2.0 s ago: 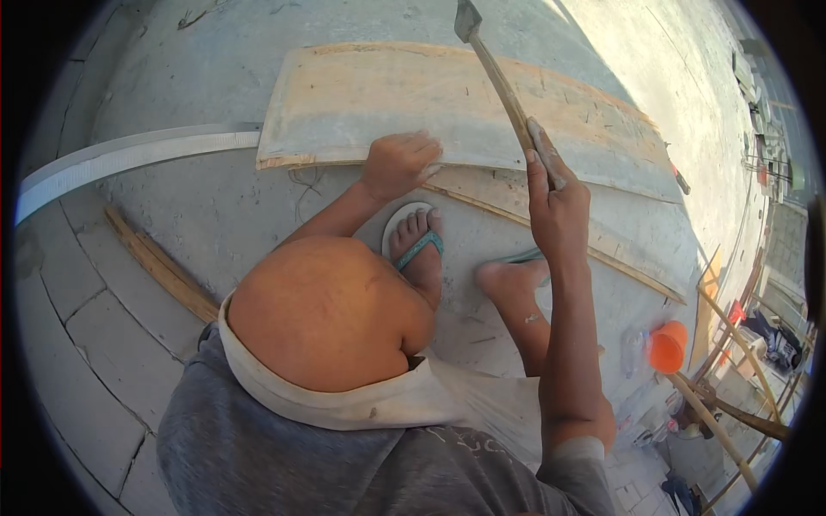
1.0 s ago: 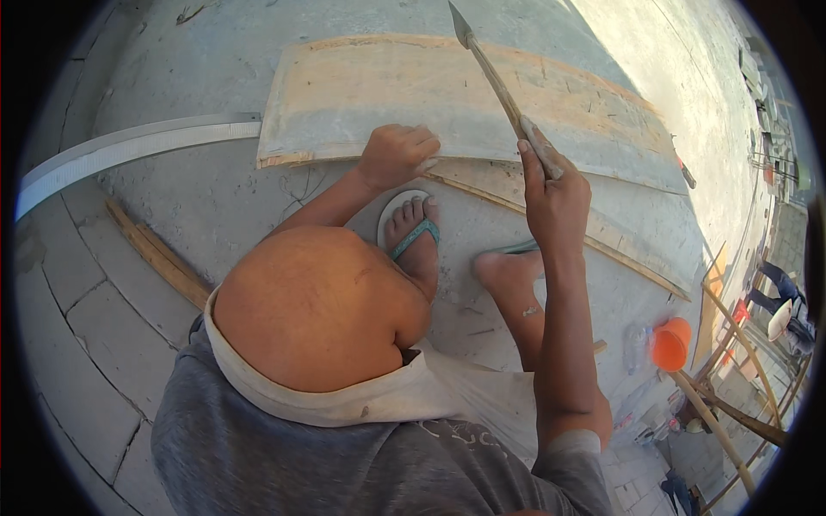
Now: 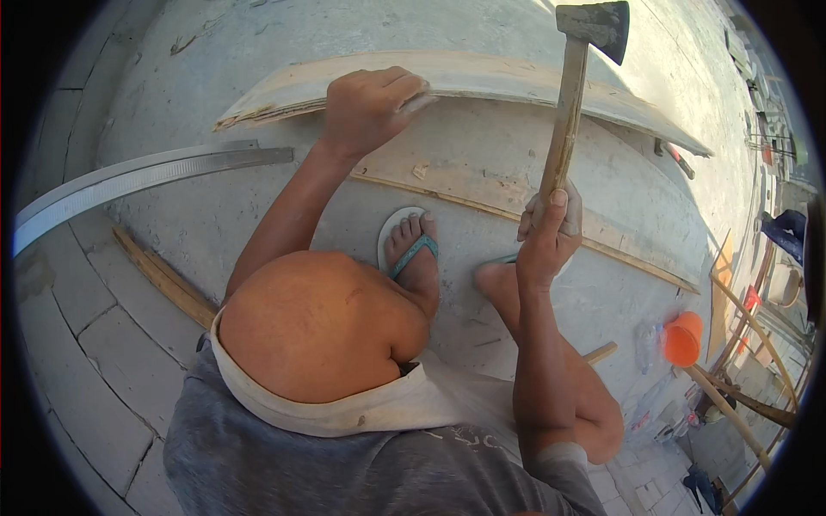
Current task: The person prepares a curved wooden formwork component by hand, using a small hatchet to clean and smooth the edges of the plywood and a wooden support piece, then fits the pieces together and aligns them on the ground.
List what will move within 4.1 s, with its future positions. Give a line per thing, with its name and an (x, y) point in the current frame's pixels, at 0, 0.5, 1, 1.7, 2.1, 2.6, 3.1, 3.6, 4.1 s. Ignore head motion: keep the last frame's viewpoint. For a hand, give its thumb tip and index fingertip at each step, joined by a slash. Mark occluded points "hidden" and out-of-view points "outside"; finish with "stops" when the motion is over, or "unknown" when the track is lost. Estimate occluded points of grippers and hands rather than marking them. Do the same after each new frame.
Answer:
small hatchet with wooden handle: (568, 103) (516, 169) (499, 178) (499, 178) (499, 178) (499, 178) (499, 178) (499, 178) (509, 166)
tan plywood board: (465, 80) (476, 21) (519, 40) (532, 45) (543, 38) (509, 30) (498, 21) (502, 27) (493, 17)
small metal nail: hidden (450, 32) (454, 44) (452, 44) (476, 38) (457, 35) (439, 28) (467, 43) (456, 22)
left hand: (426, 98)/(419, 84) outside (439, 18)/(414, 1) (425, 8)/outside (448, 4)/outside outside outside (447, 1)/outside outside
right hand: (556, 188)/(552, 169) (493, 212)/(506, 215) (455, 40)/(443, 48) (448, 41)/(449, 40) (465, 40)/(468, 38) (443, 33)/(436, 32) (425, 42)/(421, 37) (457, 45)/(461, 41) (495, 208)/(522, 196)

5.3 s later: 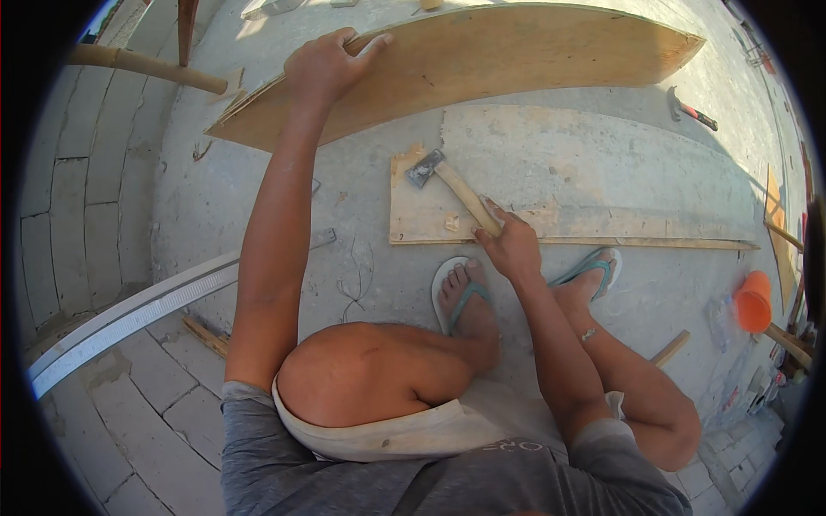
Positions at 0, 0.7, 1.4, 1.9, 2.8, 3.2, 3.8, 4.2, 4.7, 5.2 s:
small hatchet with wooden handle: (462, 193) (436, 174) (436, 174) (479, 203) (449, 196) (484, 179) (578, 228) (569, 238) (583, 245) (576, 288)
tan plywood board: (465, 58) (475, 64) (454, 66) (354, 127) stops
grey cement-stained plywood board: (574, 181) (574, 181) (574, 181) (574, 181) (583, 180) (546, 155) (529, 188) stops
long wooden support strip: (581, 241) (581, 241) (581, 241) (581, 241) (578, 239) (544, 218) stops
small metal nail: hidden (433, 92) (545, 119) hidden hidden hidden (534, 271) (528, 286) (523, 265) (526, 265)
left hand: (396, 44)/(351, 37) (404, 63)/(357, 69) (400, 54)/(358, 50) (423, 85)/(406, 62) (394, 194)/(391, 192) (323, 179)/(316, 176) (530, 268)/(531, 254) (518, 280)/(516, 271) (514, 263)/(507, 258) (513, 259)/(507, 251)
right hand: (480, 224)/(492, 196) (427, 94)/(430, 94) (543, 111)/(542, 114) (532, 214)/(527, 212) (457, 262)/(457, 258) (479, 255)/(481, 247) (536, 258)/(536, 256) (532, 277)/(532, 273) (571, 283)/(592, 266) (561, 310)/(569, 298)

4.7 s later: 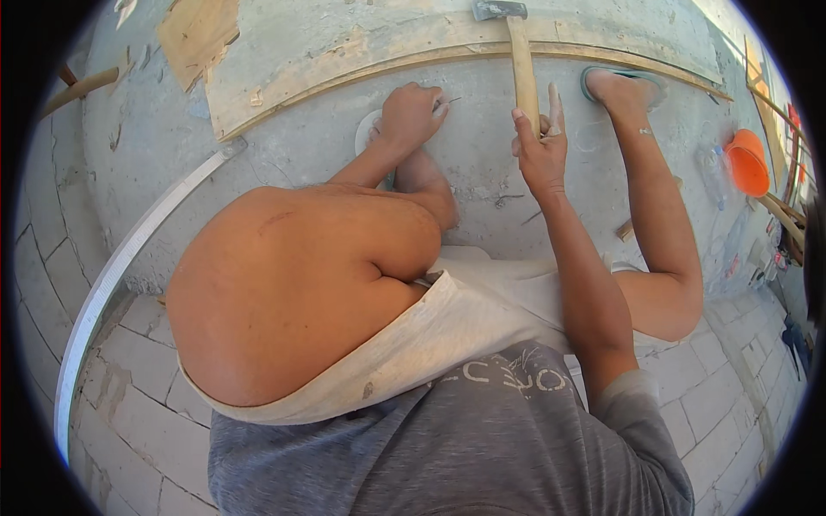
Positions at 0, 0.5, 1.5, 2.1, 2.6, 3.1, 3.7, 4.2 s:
small hatchet with wooden handle: (523, 67) (528, 120) (483, 125) (485, 124) (506, 123) (495, 132) (505, 135) (518, 137)
left hand: (447, 106)/(438, 103) (444, 102)/(436, 95) (448, 101)/(432, 95) (447, 101)/(431, 95) (450, 104)/(445, 99) (452, 102)/(447, 93) (446, 102)/(437, 93) (363, 82)/(361, 77)
right hand: (519, 111)/(543, 92) (515, 145)/(522, 131) (495, 144)/(508, 140) (496, 141)/(510, 139) (505, 144)/(516, 137) (511, 149)/(525, 134) (509, 153)/(522, 137) (501, 152)/(515, 135)

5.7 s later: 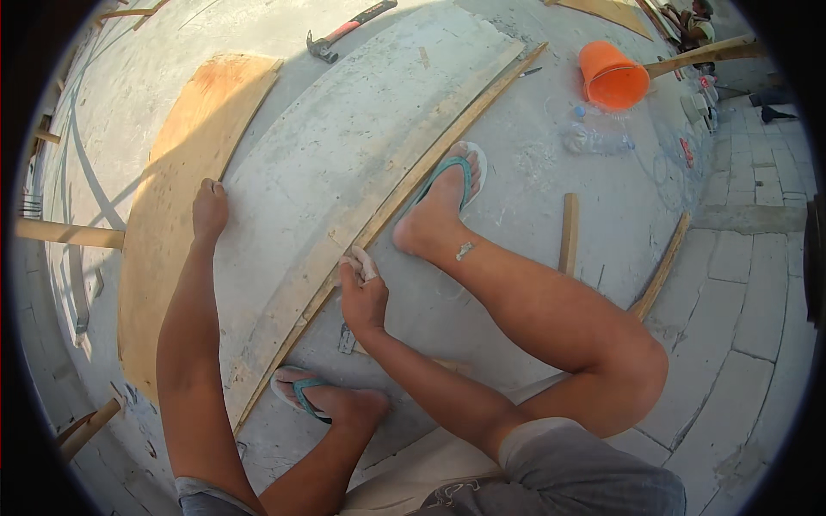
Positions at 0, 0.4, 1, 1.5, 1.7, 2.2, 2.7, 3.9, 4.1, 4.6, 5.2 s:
small hatchet with wooden handle: (364, 348) (364, 348) (364, 348) (364, 348) (364, 348) (364, 348) (364, 348) (394, 325) (385, 307) (368, 318) (372, 316)
grey cement-stained plywood board: (323, 181) (332, 167) (333, 173) (319, 188) (330, 183) (303, 200) (286, 218) stops
left hand: (217, 179)/(216, 185) (214, 185)/(214, 190) (214, 176)/(211, 180) (210, 179)/(208, 186) (213, 182)/(211, 189) (210, 186)/(211, 187) (260, 260)/(263, 251) (320, 265)/(317, 258) (314, 258)/(311, 251) (312, 274)/(309, 268) (320, 272)/(316, 266)
right hand: (341, 257)/(349, 250) (349, 245)/(346, 240) (359, 239)/(354, 235) (354, 238)/(353, 239) (354, 235)/(354, 238) (353, 234)/(356, 239) (355, 262)/(368, 265) (399, 357)/(403, 336) (396, 345)/(397, 324) (380, 356)/(382, 316) (379, 357)/(382, 311)

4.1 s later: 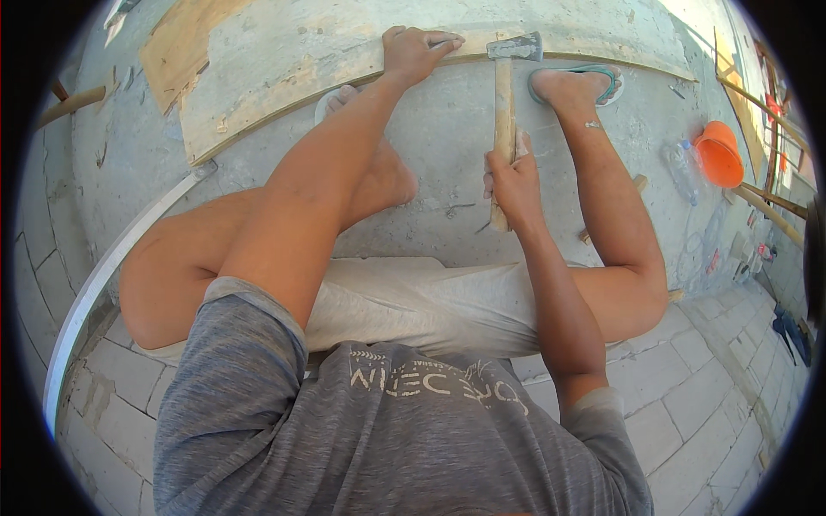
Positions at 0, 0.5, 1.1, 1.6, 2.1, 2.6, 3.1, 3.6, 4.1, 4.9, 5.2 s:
small hatchet with wooden handle: (505, 114) (474, 113) (480, 114) (507, 81) (508, 76) (506, 77) (570, 39) (598, 51) (539, 77) (512, 104) (497, 135)
small metal nail: (460, 41) (456, 61) (456, 62) (460, 51) (463, 50) (462, 52) (462, 52) hidden hidden hidden hidden
left hand: (460, 44)/(452, 40) (444, 53)/(441, 49) (447, 59)/(445, 53) (461, 51)/(459, 48) (465, 52)/(463, 50) (431, 41)/(421, 14) unknown
right hand: (488, 147)/(497, 135) (464, 146)/(480, 124) (465, 146)/(485, 120) (509, 121)/(523, 109) (501, 121)/(517, 110) (506, 121)/(516, 118) (521, 107)/(537, 96) (524, 108)/(533, 102) (507, 118)/(519, 116) (487, 119)/(487, 136) (466, 155)/(472, 160)

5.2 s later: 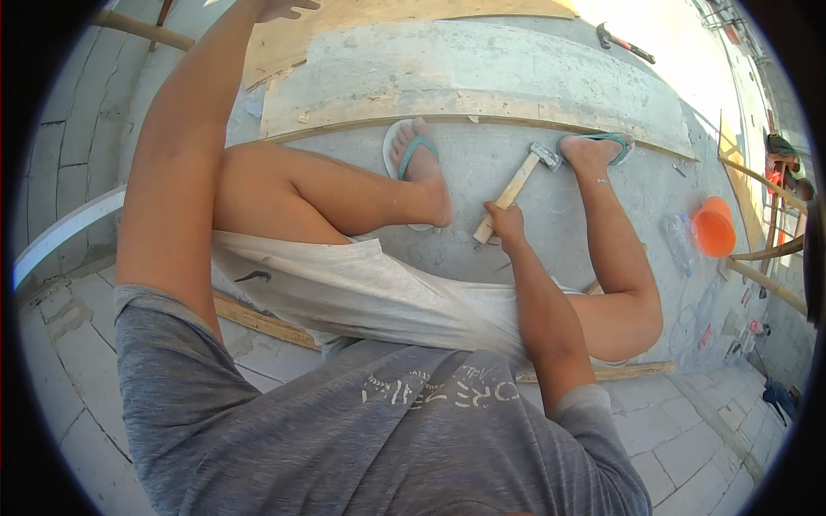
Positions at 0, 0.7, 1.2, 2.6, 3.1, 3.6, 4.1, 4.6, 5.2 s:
small hatchet with wooden handle: (516, 184) (513, 194) (514, 194) (501, 192) (511, 172) (521, 185) (511, 182) stops
bent metal nail: hidden hidden hidden outside (463, 117) (483, 153) (478, 153) (470, 158) (473, 158)
left hand: outside (307, 120)/(292, 99) (226, 63)/(222, 64) outside (457, 131)/(450, 126) (479, 155)/(476, 148) (479, 153)/(478, 149) (471, 145)/(471, 142) (474, 152)/(466, 149)
right hand: (488, 197)/(492, 205) (485, 215)/(498, 219) (486, 211)/(500, 216) (478, 208)/(487, 219) (493, 172)/(497, 182) (507, 197)/(512, 205) (505, 185)/(511, 199) stops

